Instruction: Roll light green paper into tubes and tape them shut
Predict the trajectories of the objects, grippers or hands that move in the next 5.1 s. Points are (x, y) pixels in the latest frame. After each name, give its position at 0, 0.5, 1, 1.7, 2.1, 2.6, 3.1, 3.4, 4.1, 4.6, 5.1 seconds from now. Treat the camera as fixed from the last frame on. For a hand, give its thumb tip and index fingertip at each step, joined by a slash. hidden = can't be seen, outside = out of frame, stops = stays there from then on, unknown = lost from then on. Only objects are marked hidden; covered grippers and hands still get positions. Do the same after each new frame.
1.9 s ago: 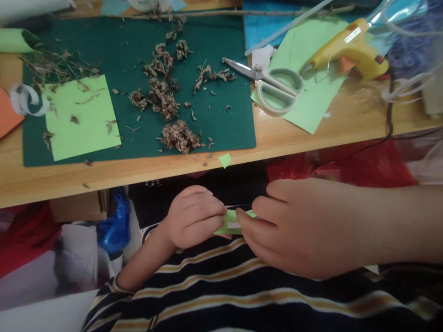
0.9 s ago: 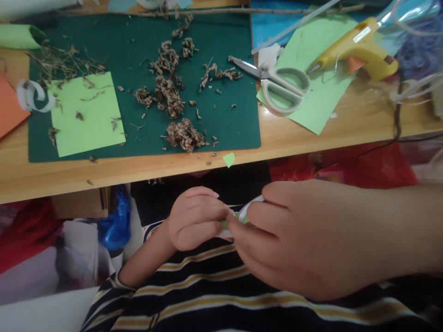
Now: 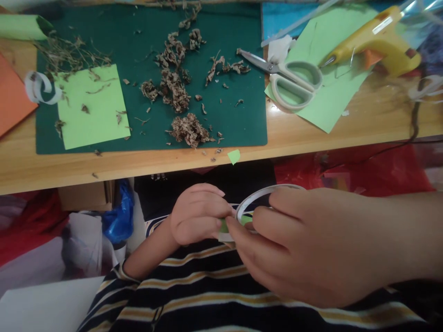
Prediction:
curled light green paper: (225, 227) (227, 226) (226, 230) (227, 231) (226, 231) (225, 228) (225, 221) (226, 221) (231, 218) (229, 221) (230, 236)
left hand: (222, 239)/(217, 232) (222, 230)/(214, 235) (224, 237)/(219, 230) (223, 239)/(220, 232) (226, 243)/(223, 229) (226, 236)/(221, 225) (226, 224)/(218, 227) (225, 239)/(219, 235) unknown
right hand: (262, 262)/(244, 249) (261, 262)/(244, 249) (261, 263)/(245, 249) (260, 257)/(242, 244) (261, 264)/(244, 248) (259, 262)/(243, 247) (257, 253)/(239, 243) (256, 255)/(241, 242) (259, 255)/(243, 242) (261, 258)/(245, 245) (256, 257)/(242, 248)

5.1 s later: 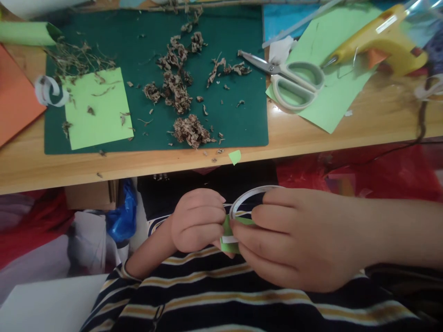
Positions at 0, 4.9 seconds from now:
curled light green paper: (229, 235) (239, 225)
left hand: (229, 251)/(219, 238) (231, 229)/(220, 235)
right hand: (254, 256)/(241, 248) (262, 270)/(242, 255)

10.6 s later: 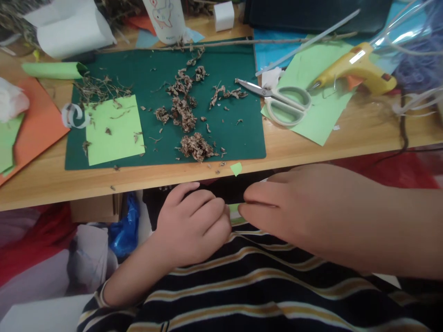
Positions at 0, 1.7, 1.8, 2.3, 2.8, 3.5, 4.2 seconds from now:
curled light green paper: (235, 216) (237, 242) (233, 251) (235, 254) (244, 250) stops
white tape roll: hidden hidden hidden (259, 231) (264, 229) (272, 226) hidden
left hand: (226, 214)/(221, 222) (222, 225)/(234, 226) (223, 225)/(229, 225) (225, 239)/(223, 235) (222, 232)/(228, 234) (227, 238)/(229, 237) (226, 237)/(227, 240)

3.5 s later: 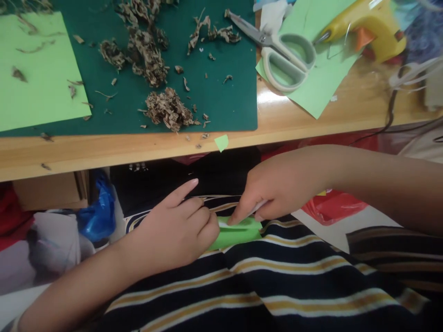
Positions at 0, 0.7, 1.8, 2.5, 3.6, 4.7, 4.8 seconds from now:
curled light green paper: (228, 234) (228, 235) (228, 228) (224, 228) (230, 225) (189, 125) (188, 124)
white tape roll: (258, 207) hidden (255, 195) hidden hidden (259, 105) (257, 101)
left hand: (207, 222)/(210, 220) (207, 221)/(207, 224) (204, 215)/(204, 222) (201, 214)/(201, 221) (231, 199)/(224, 206) (221, 85)/(210, 108) (222, 81)/(209, 103)
right hand: (260, 213)/(230, 227) (270, 219)/(232, 224) (265, 205)/(244, 214) (271, 197)/(249, 215) (254, 190)/(262, 195) (227, 94)/(231, 103) (225, 91)/(227, 100)

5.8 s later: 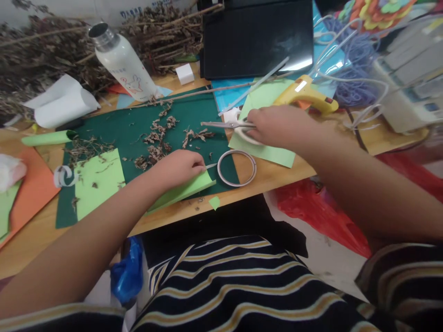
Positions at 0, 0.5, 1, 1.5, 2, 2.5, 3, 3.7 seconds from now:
curled light green paper: (183, 191) (184, 192) (182, 192) (180, 190) (178, 191) (181, 211) (183, 211) (184, 194)
white-handled scissors: (237, 127) (248, 129) (265, 123) (265, 183) (243, 215) (236, 217) (232, 221) (264, 217)
left hand: (204, 168)/(200, 173) (204, 168)/(201, 173) (203, 168)/(200, 174) (204, 168)/(199, 174) (201, 171)/(200, 176) (210, 184)/(205, 191) (208, 185)/(204, 194) (203, 171)/(200, 179)
right hand: (246, 131)/(254, 124) (255, 136)/(258, 132) (267, 141)/(260, 151) (280, 198)/(256, 210) (237, 233)/(241, 231) (231, 237)/(236, 236) (229, 239)/(234, 237) (290, 224)/(263, 252)

